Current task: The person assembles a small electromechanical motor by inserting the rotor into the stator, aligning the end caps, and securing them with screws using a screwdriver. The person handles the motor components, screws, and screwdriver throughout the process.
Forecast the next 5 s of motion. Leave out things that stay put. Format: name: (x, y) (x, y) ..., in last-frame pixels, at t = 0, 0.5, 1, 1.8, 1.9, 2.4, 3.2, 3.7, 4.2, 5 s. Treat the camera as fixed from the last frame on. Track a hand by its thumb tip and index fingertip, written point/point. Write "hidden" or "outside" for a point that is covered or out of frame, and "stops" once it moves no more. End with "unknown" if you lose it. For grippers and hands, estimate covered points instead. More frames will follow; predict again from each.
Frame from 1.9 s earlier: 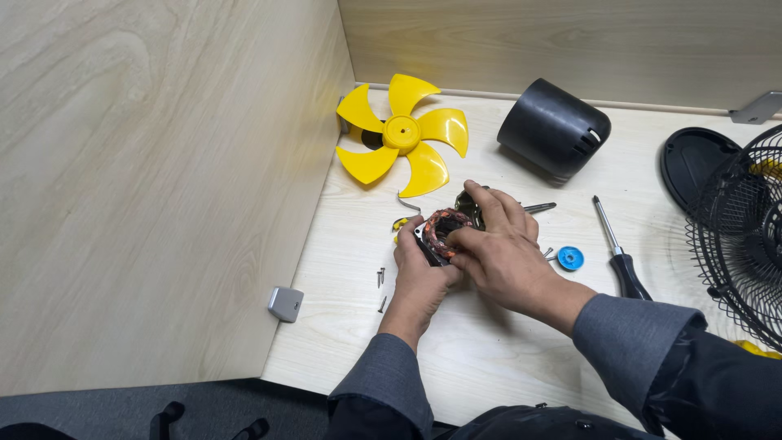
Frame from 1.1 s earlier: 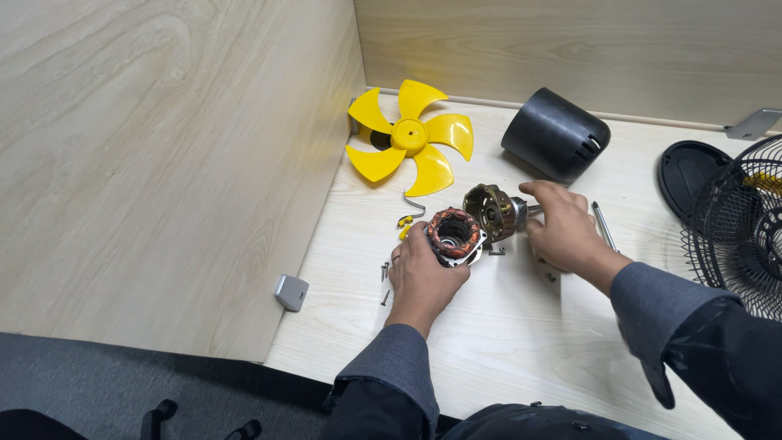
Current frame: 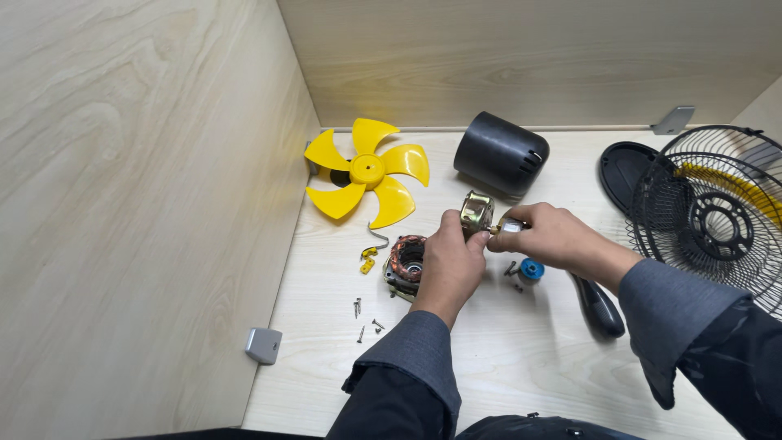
copper-wound stator: (409, 259) (409, 259) (409, 259) (401, 252) (390, 246) (357, 252) (354, 254) (356, 269) (357, 271) (376, 275)
rotor with steel shaft: (511, 227) (532, 242) (549, 251) (471, 268) (458, 269) (404, 265) (409, 258) (412, 266) (422, 287) (443, 292)
brass motor end cap: (478, 211) (489, 214) (488, 227) (475, 233) stops
brass motor end cap: (407, 273) (407, 273) (407, 273) (407, 273) (407, 273) (407, 273) (407, 273) (407, 273) (407, 273) (431, 300)
left hand: (484, 234)/(466, 228) (492, 218)/(474, 214) (484, 238)/(459, 235) (419, 266)/(400, 271) (405, 257)/(386, 266) (370, 256)/(355, 269) (363, 253)/(353, 267) (368, 269)/(357, 282) (370, 272)/(357, 284) (417, 316)/(401, 306)
right hand: (488, 243)/(506, 223) (541, 215)/(531, 238) (549, 225)/(539, 250) (486, 260)/(475, 274) (470, 254)/(462, 272) (414, 240)/(416, 266) (427, 238)/(419, 256) (421, 241)/(418, 253) (442, 277)/(418, 271) (450, 286)/(443, 274)

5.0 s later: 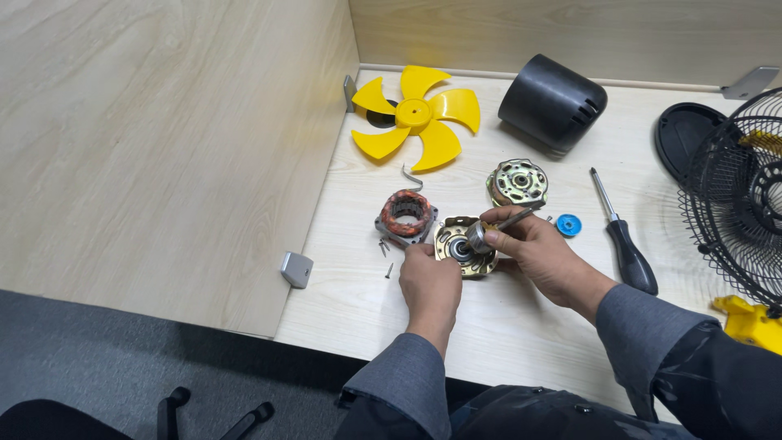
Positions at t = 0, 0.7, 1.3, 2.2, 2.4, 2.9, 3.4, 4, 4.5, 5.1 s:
rotor with steel shaft: (481, 237) (512, 215) (517, 200) (537, 216) (573, 213) (570, 234) (555, 244) (574, 248) (605, 254) (617, 224)
brass motor end cap: (518, 185) (518, 185) (518, 185) (518, 185) (518, 185) (518, 185) (518, 185) (518, 185) (527, 186) (556, 159)
brass motor end cap: (463, 248) (494, 222) (494, 193) (497, 225) (492, 232) (495, 230) (511, 210) (504, 248) (511, 267) (511, 267)
left hand: (450, 260)/(433, 251) (498, 242)/(467, 213) (501, 221)/(468, 187) (493, 235)/(468, 221) (484, 242)/(463, 226) (477, 241)/(462, 223) (484, 220)/(476, 204) (489, 251)/(472, 236) (524, 212)/(516, 174) (566, 181)/(535, 158)
right hand: (487, 233)/(480, 222) (512, 230)/(510, 197) (522, 223)/(518, 178) (532, 218)/(540, 197) (568, 212)/(580, 199) (570, 236)/(570, 224) (551, 248)/(550, 224) (564, 252)/(575, 231) (590, 261)/(602, 240) (616, 221)/(617, 210)

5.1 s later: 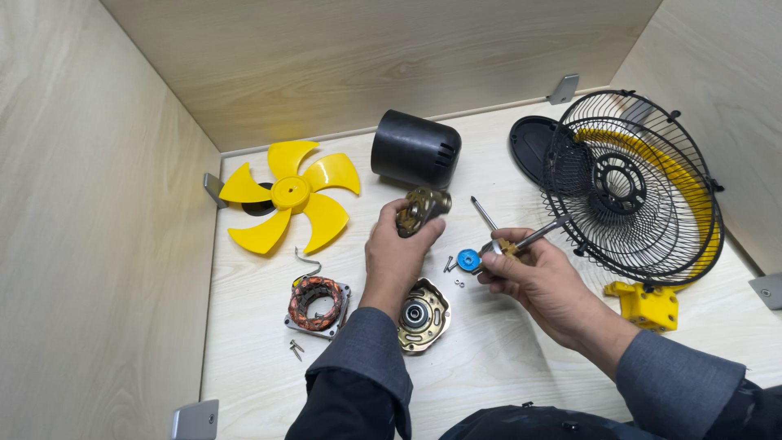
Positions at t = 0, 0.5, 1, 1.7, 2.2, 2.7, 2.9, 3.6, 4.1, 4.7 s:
rotor with steel shaft: (495, 253) (466, 225) (453, 242) (442, 253) (446, 242) (439, 252) (441, 252) (435, 273) (448, 256) hidden
brass motor end cap: (423, 210) (427, 254) (418, 281) (404, 299) (395, 303) (396, 298) (396, 298) (402, 316) (410, 306) (450, 286)
left hand: (440, 227)/(408, 208) (406, 242)/(435, 237) (409, 257)/(435, 245) (403, 263)/(425, 251) (403, 268)/(418, 245) (404, 265)/(414, 247) (408, 270)/(413, 247) (411, 277)/(418, 253) (435, 284)/(421, 243) (487, 302)/(428, 223)
right hand: (492, 254)/(492, 237) (466, 241)/(468, 205) (453, 272)/(459, 224) (453, 283)/(446, 236) (453, 271)/(462, 235) (449, 280)/(441, 223) (453, 278)/(442, 234) (453, 300)/(431, 247) (463, 236)/(460, 277) (489, 223)/(463, 276)

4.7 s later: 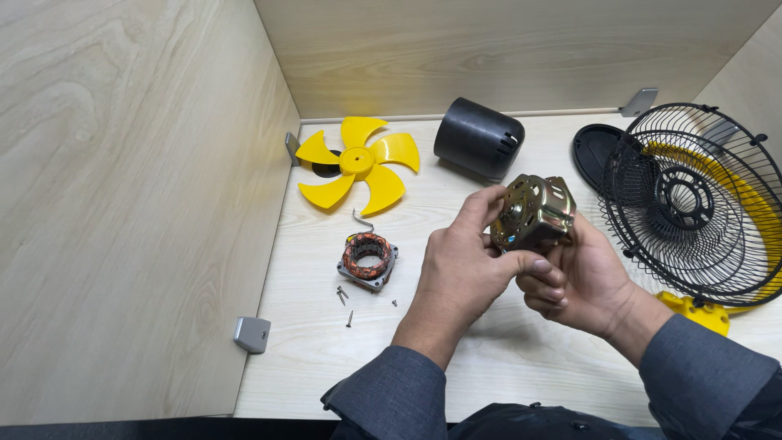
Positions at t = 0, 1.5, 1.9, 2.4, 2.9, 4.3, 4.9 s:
copper-wound stator: (368, 259) (368, 259) (368, 259) (368, 259) (350, 253) (445, 206) (473, 217)
rotor with steel shaft: hidden (445, 252) (347, 268) (368, 276) (315, 291) (459, 196) (480, 216)
brass motor end cap: (534, 213) (438, 253) (347, 273) (365, 284) (316, 300) (432, 237) (436, 225)
brass motor end cap: (470, 294) (470, 294) (448, 284) (455, 283) stops
left hand: (549, 264)/(502, 188) (447, 253)/(435, 241) (348, 272)/(351, 268) (363, 283)/(369, 280) (306, 298)/(318, 296) (411, 226)/(442, 229) (415, 214)/(434, 223)
right hand: (559, 202)/(525, 246) (482, 261)/(470, 251) (455, 278)/(458, 234) (426, 284)/(415, 219) (367, 278)/(381, 244) (464, 250)/(489, 180) (477, 250)/(498, 159)

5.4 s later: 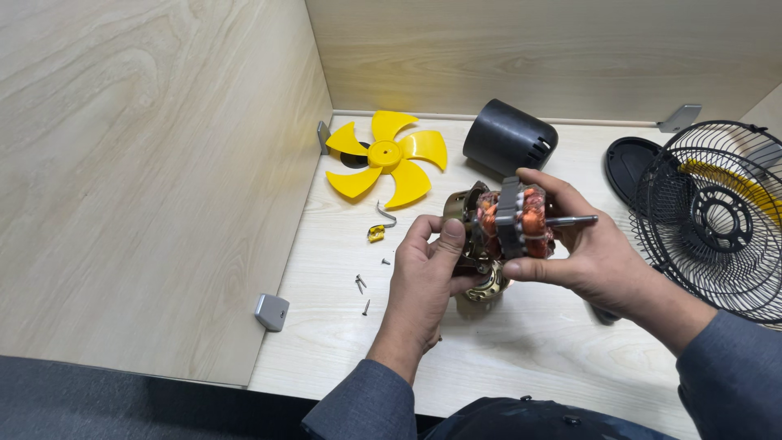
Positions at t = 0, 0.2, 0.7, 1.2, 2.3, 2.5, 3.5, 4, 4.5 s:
copper-wound stator: (513, 220) (511, 225) (506, 228) (499, 232) (502, 230) (498, 230) (507, 216) (507, 225) (544, 230)
rotor with steel shaft: (513, 225) (507, 228) (505, 230) (499, 236) (506, 228) (500, 232) (500, 225) (513, 225) (543, 223)
brass motor end cap: (467, 227) (465, 233) (466, 237) (462, 237) (463, 243) (462, 242) (462, 235) (464, 237) (471, 247)
left hand: (455, 218)/(464, 232) (451, 220)/(459, 237) (464, 227)/(463, 236) (445, 217)/(463, 233) (445, 217)/(456, 224) (445, 206)/(475, 215) (436, 204)/(482, 211) (473, 246)/(465, 202) (467, 256)/(451, 213)
right hand: (509, 273)/(519, 174) (500, 273)/(511, 180) (496, 269)/(518, 193) (493, 281)/(510, 192) (507, 237)/(505, 211) (502, 252)/(503, 206) (491, 257)/(516, 183) (510, 238)/(518, 200) (547, 224)/(554, 202)

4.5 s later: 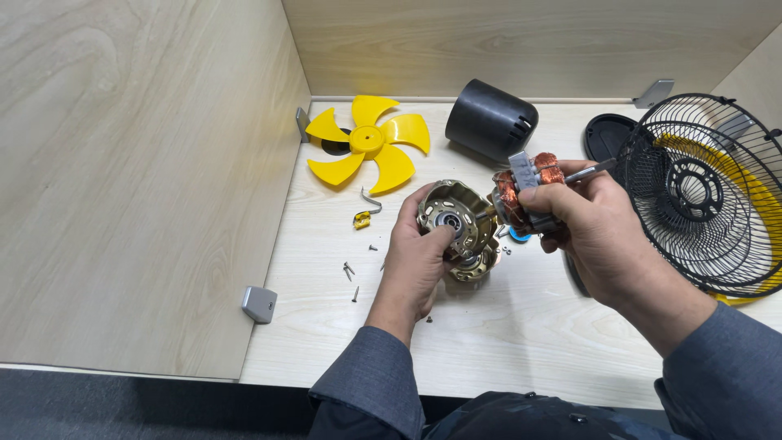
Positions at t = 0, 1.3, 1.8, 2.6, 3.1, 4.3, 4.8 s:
copper-wound stator: (529, 192) (539, 205) (510, 220) (516, 228) (574, 202) (544, 216) (495, 213)
rotor with steel shaft: (528, 194) (528, 214) (508, 224) (494, 235) (541, 207) (519, 223) (482, 223)
small tan plastic spacer: hidden (507, 216) (493, 226) (472, 240) (437, 220) (456, 230) (433, 270)
left hand: (454, 232)/(437, 190) (484, 208)/(476, 203) (474, 215)/(487, 238) (461, 220)/(472, 256) (425, 196)/(446, 229) (444, 204)/(463, 230) (425, 253)/(421, 275)
right hand: (532, 195)/(538, 173) (544, 203)/(536, 202) (509, 230)/(523, 200) (525, 245)/(525, 199) (578, 205)/(555, 197) (550, 222)/(543, 202) (494, 221)/(504, 193)

